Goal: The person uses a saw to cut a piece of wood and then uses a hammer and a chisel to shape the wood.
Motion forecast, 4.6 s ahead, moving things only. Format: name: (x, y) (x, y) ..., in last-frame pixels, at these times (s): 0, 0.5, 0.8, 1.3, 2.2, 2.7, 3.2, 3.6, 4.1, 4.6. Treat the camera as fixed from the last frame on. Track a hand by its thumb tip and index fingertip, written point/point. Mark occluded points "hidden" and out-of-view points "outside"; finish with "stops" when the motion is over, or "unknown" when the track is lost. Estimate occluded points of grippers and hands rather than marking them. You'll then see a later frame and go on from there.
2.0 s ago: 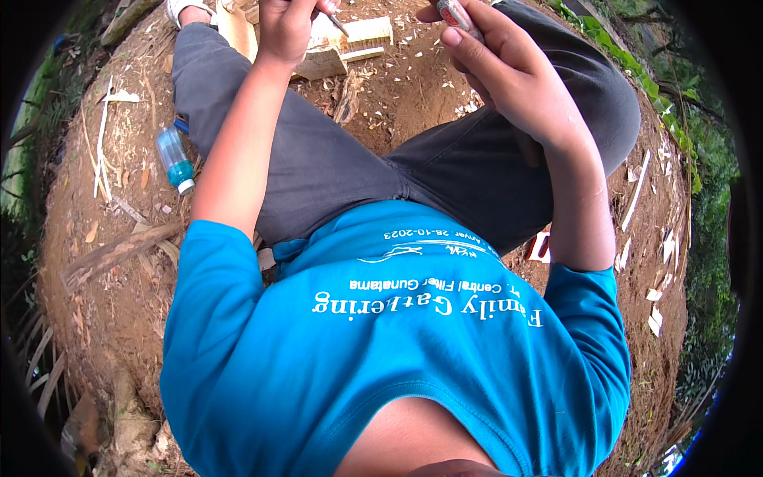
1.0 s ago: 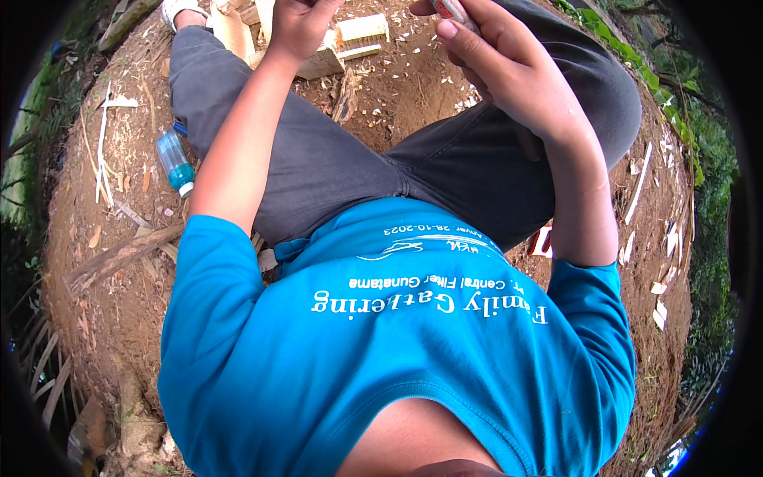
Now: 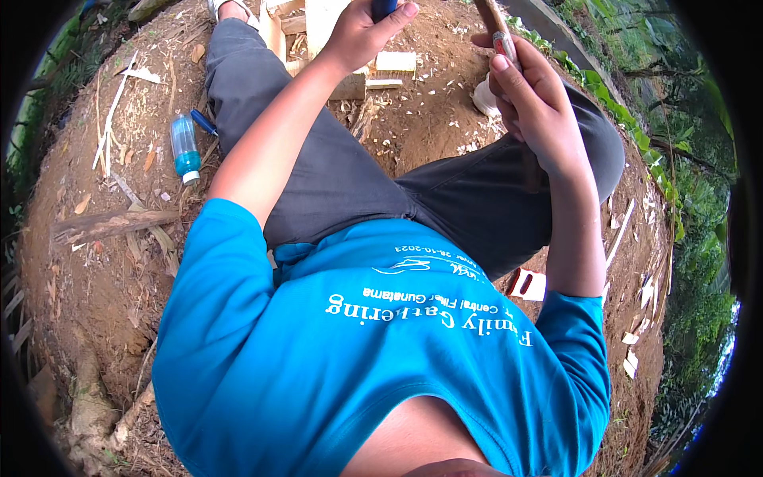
blue-handled chisel: (383, 10) (384, 12) (380, 13) (384, 16) (405, 20) (418, 21) (412, 25) (424, 20) (420, 24) (409, 22)
wooden-handled hammer: (503, 44) (483, 16) (480, 9) (485, 6) (561, 18) (551, 35) (505, 50) (554, 42) (501, 52) (496, 50)
left hand: (412, 7)/(396, 22) (415, 7)/(394, 23) (412, 7)/(392, 22) (413, 8)/(395, 23) (438, 12)/(416, 24) (447, 22)/(426, 30) (439, 27)/(419, 33) (449, 33)/(426, 37) (443, 39)/(424, 41) (438, 38)/(419, 39)
right hand: (495, 54)/(474, 41) (477, 24)/(453, 11) (469, 14)/(451, 7) (479, 6)/outside (532, 39)/(511, 21) (525, 34)/(512, 22) (508, 43)/(498, 38) (522, 44)/(512, 37) (515, 54)/(504, 48) (496, 55)/(491, 51)

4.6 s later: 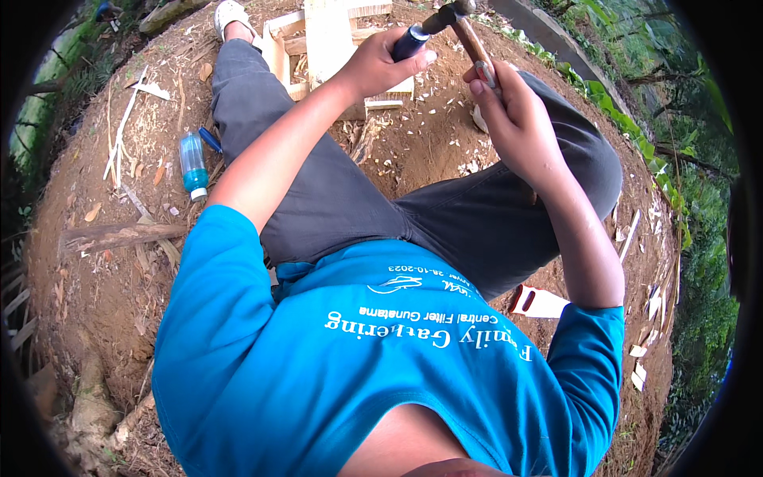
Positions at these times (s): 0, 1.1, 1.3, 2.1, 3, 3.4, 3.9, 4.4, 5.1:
blue-handled chisel: (404, 47) (403, 46) (404, 44) (405, 45) (426, 43) (388, 65) (369, 42) (358, 36) (376, 54)
wooden-handled hammer: (485, 73) (479, 79) (479, 75) (529, 73) (509, 67) (535, 78) (523, 184) stops
left hand: (433, 62)/(415, 63) (432, 62)/(411, 64) (431, 63)/(411, 66) (424, 56)/(407, 60) (451, 47)/(438, 49) (450, 17)/(436, 23) (393, 31)/(383, 48) (374, 23)/(368, 38) (388, 19)/(378, 37)
right hand: (485, 78)/(481, 74) (479, 82)/(476, 77) (482, 81)/(481, 76) (486, 78)/(481, 72) (492, 75)/(481, 70) (518, 66)/(506, 61) (506, 71)/(492, 65) stops

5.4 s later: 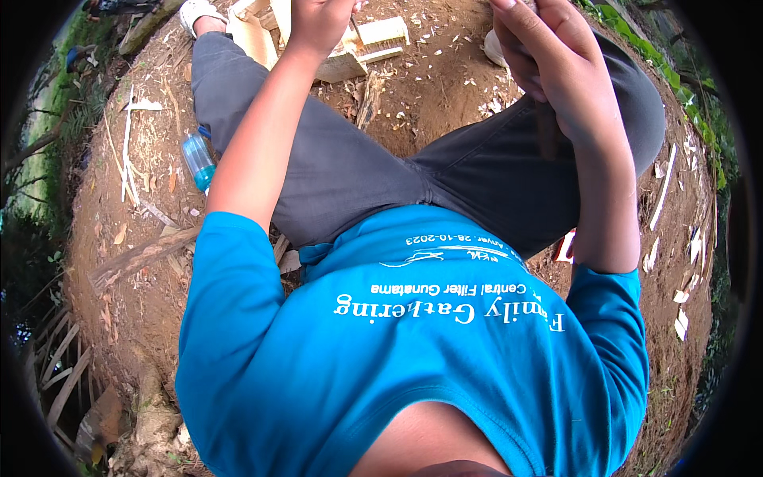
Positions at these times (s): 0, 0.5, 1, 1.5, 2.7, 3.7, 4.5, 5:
blue-handled chisel: (354, 26) (357, 13) (360, 1) outside outside hidden hidden hidden
wooden-handled hammer: (528, 7) outside outside hidden outside outside (530, 56) outside

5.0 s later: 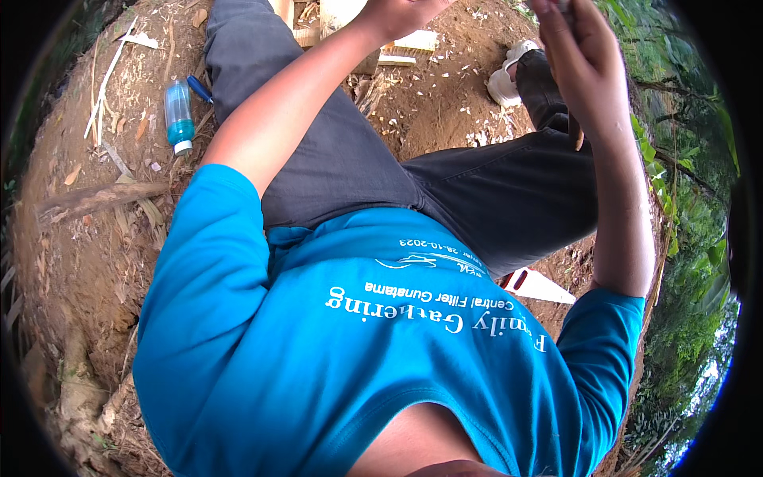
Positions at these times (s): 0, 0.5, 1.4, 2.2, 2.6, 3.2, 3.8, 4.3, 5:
wooden-handled hammer: (563, 7) (548, 19) (582, 121) (582, 136) (581, 137) (579, 138) (568, 126) (572, 105) (594, 111)
left hand: outside outside outside/(454, 5) outside outside outside outside outside outside
right hand: outside (544, 15)/(537, 10) (589, 2)/outside (600, 10)/(582, 4) (594, 13)/(572, 2) (585, 6)/outside outside outside outside

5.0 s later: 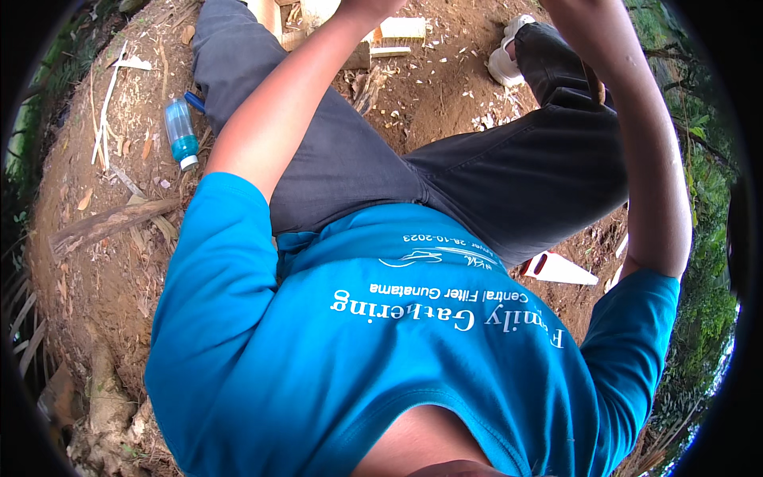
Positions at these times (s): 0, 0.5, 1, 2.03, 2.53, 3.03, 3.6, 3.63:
wooden-handled hammer: (595, 83) (587, 91) (586, 98) outside outside outside outside outside

